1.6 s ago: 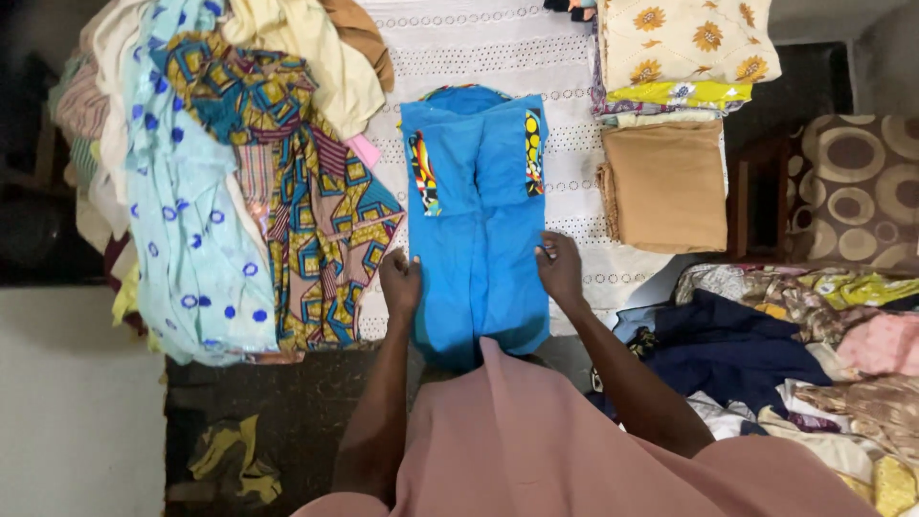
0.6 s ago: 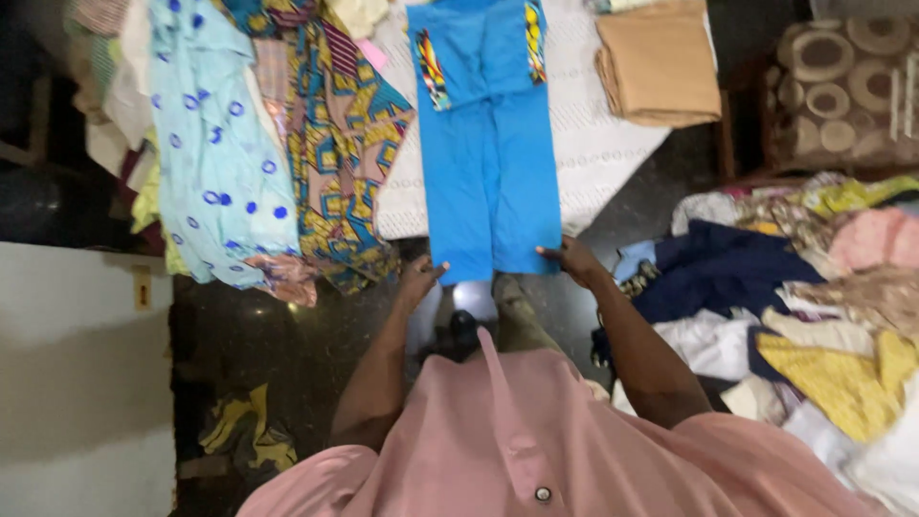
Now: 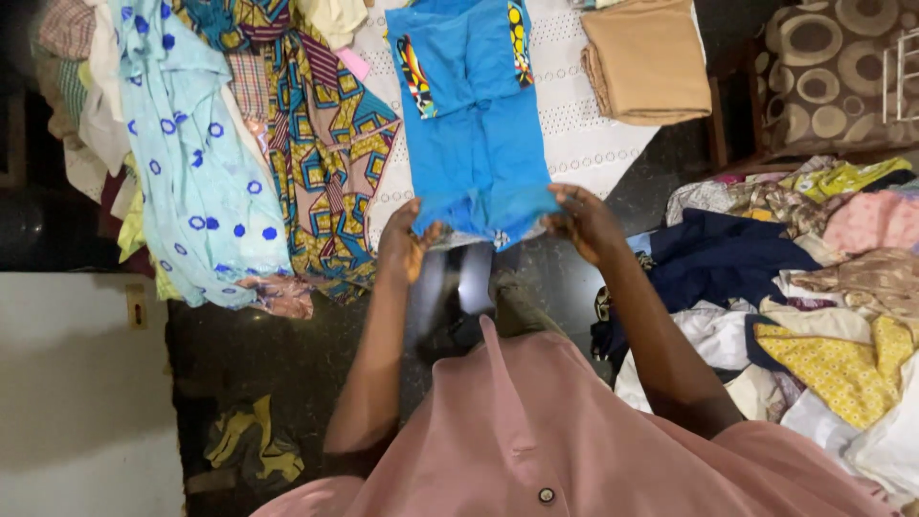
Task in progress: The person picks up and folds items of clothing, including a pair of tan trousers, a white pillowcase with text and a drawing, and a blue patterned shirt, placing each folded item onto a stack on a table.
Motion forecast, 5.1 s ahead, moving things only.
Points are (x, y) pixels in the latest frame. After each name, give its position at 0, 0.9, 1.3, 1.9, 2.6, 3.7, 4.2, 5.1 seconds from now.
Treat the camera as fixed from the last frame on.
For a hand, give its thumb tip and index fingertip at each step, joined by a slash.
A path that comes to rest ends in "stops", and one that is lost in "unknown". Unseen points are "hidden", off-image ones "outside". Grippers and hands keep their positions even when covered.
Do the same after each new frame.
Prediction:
blue shirt with patterned trim: (471, 126) (471, 94) (470, 109) (491, 157) (484, 166) (484, 166) (514, 153) (704, 108)
left hand: (414, 207)/(418, 199) (469, 207)/(467, 188) (452, 217)/(443, 183) (439, 238)/(437, 216) (429, 148)/(398, 134) (428, 187)/(400, 182) (476, 166)/(481, 166) (530, 121)/(532, 125)
right hand: (560, 201)/(553, 189) (510, 208)/(505, 179) (535, 192)/(515, 178) (573, 213)/(561, 195) (536, 129)/(552, 104) (499, 158)/(509, 128) (503, 160)/(516, 149) (737, 119)/(714, 114)

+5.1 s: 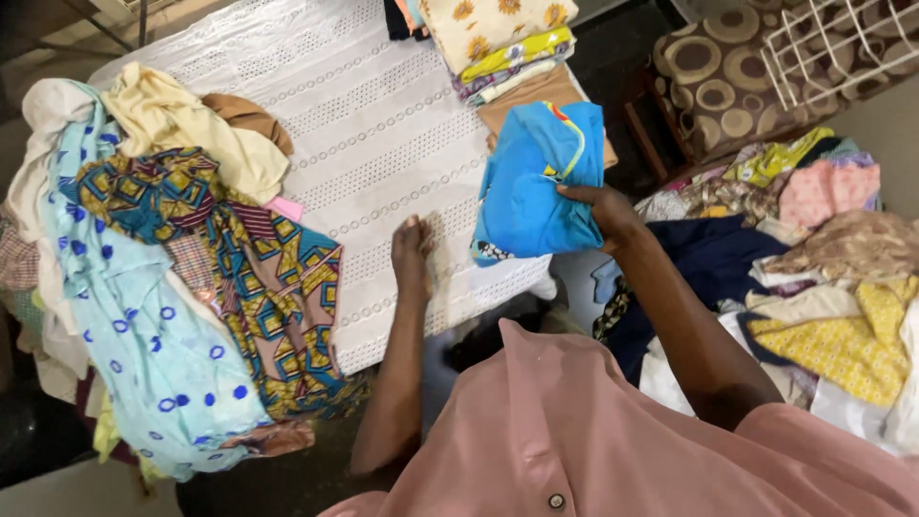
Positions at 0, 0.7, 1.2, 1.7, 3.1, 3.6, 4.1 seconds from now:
blue shirt with patterned trim: (538, 180) (557, 141) (535, 120) (543, 112) (527, 103) stops
cream pillowcase with text and drawing: (198, 126) (198, 126) (198, 126) (198, 126) (198, 126) (198, 126) (119, 119)
teal, yellow and pink wax-print garment: (244, 266) (244, 266) (244, 266) (244, 266) (244, 266) (244, 266) (192, 244)
left hand: (406, 223)/(414, 221) (496, 165)/(508, 162) (491, 151)/(472, 155) (522, 119)/(508, 100) (371, 346)/(369, 341) (317, 304)/(316, 298) (206, 240)/(187, 234)
right hand: (561, 186)/(549, 181) (610, 132)/(596, 130) (589, 117)/(590, 104) (537, 113)/(537, 84) (397, 315)/(398, 307) (334, 278)/(337, 275) (177, 168)/(194, 134)

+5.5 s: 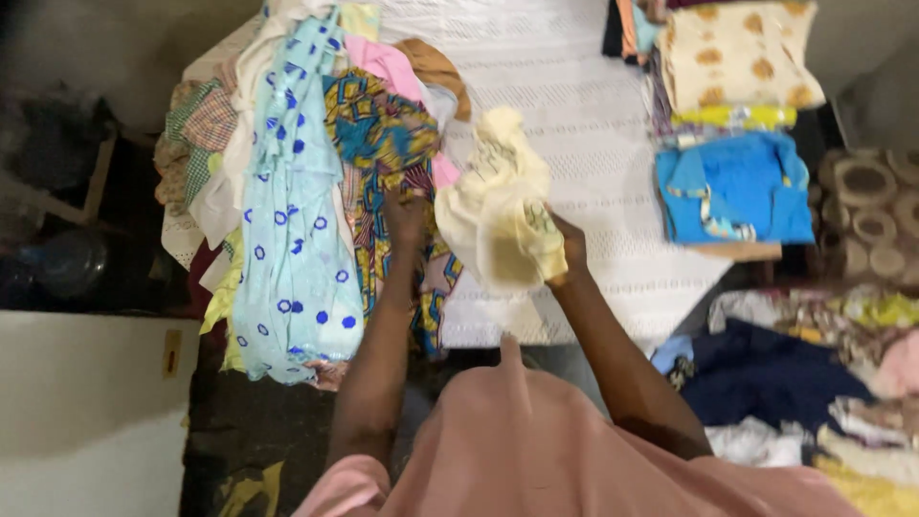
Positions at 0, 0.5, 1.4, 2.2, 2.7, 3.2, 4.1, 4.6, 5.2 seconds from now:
cream pillowcase with text and drawing: (498, 198) (580, 285) (774, 455) (686, 374) (662, 400) (609, 405) (632, 386) (634, 372) (591, 345)
teal, yellow and pink wax-print garment: (395, 194) (453, 280) stops
left hand: (420, 195)/(408, 187) (609, 378)/(620, 338) (866, 429)/(880, 418) (602, 406)/(584, 401) (594, 437)/(596, 424) (509, 385)/(498, 376) (512, 433)/(529, 431) (522, 432)/(506, 425) (472, 360)/(455, 351)
right hand: (548, 209)/(523, 201) (672, 313)/(638, 298) outside (834, 344)/(821, 334) (765, 357)/(779, 342) (784, 404)/(761, 400) (807, 367)/(807, 353) (819, 348)/(821, 340) (778, 329)/(786, 318)

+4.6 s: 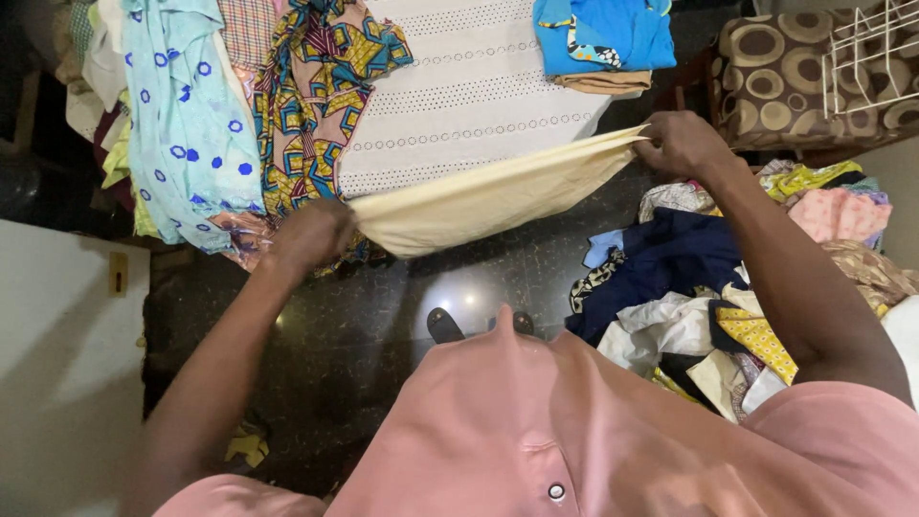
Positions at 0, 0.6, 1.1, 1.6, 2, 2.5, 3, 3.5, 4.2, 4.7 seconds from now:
cream pillowcase with text and drawing: (488, 198) (438, 165) (420, 72) (431, 35) (430, 30) (437, 29) (436, 20) (438, 72) (432, 105) (422, 138)
left hand: (360, 233)/(350, 233) (301, 159)/(287, 156) (256, 12)/(260, 18) outside outside outside outside (393, 121)/(391, 111) (319, 199)/(309, 199) (342, 241)/(332, 235)
right hand: (636, 144)/(644, 142) (592, 122)/(607, 117) outside outside outside outside outside (574, 107)/(577, 109) (550, 165)/(550, 169) (530, 213)/(527, 213)

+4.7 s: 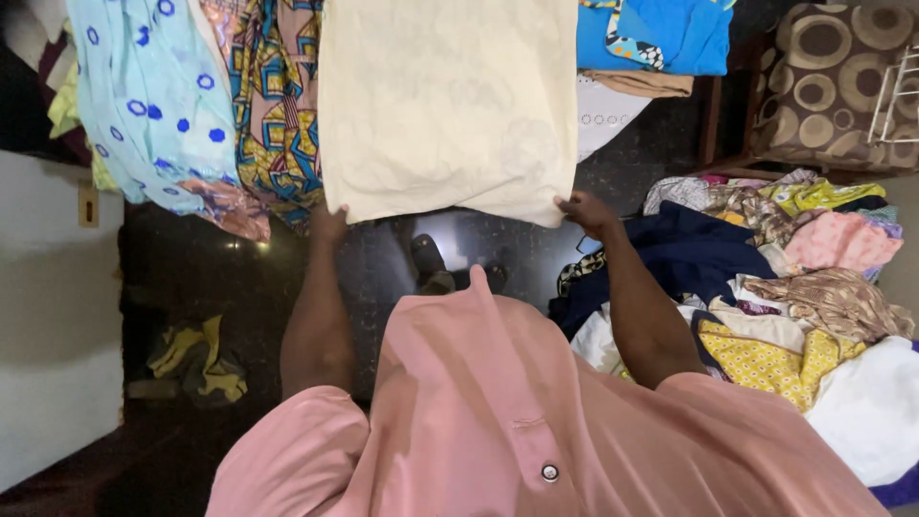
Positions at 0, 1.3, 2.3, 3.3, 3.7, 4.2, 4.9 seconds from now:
cream pillowcase with text and drawing: (448, 101) (474, 30) outside outside outside outside (442, 15)
left hand: (353, 204)/(344, 195) (510, 66)/(510, 60) outside outside outside outside (392, 61)/(402, 44)
right hand: (554, 197)/(551, 194) (600, 82)/(615, 82) outside/(610, 8) outside outside (382, 11)/(393, 9) (434, 90)/(449, 62)

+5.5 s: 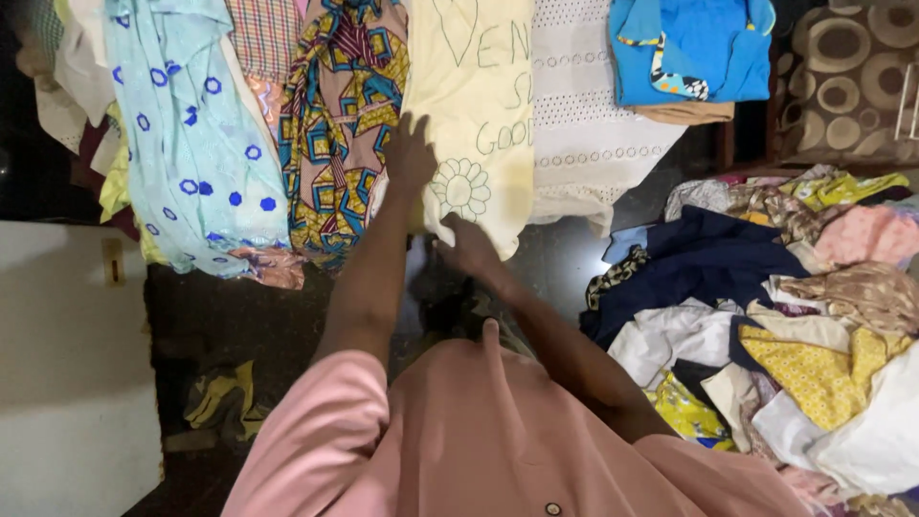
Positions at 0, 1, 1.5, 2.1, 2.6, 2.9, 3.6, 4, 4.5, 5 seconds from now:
cream pillowcase with text and drawing: (471, 118) (478, 153) (493, 135) (514, 149) (513, 115) (491, 90) (495, 87) (501, 93) (506, 102) (523, 133)
left hand: (434, 151)/(434, 122) (423, 218)/(416, 223) (451, 239)/(431, 224) (469, 261)/(465, 254) (442, 193)/(450, 192) (419, 125)/(432, 129) (468, 216)/(460, 174) (443, 205)/(450, 187) (450, 216)/(456, 203) (474, 196)/(466, 194)
right hand: (436, 243)/(445, 221) (535, 241)/(528, 241) (523, 242)/(528, 233) (579, 263)/(571, 262) (601, 187)/(589, 202) (564, 108)/(551, 120) (525, 215)/(522, 180) (522, 211)/(523, 179) (549, 211)/(546, 205) (594, 203)/(592, 187)

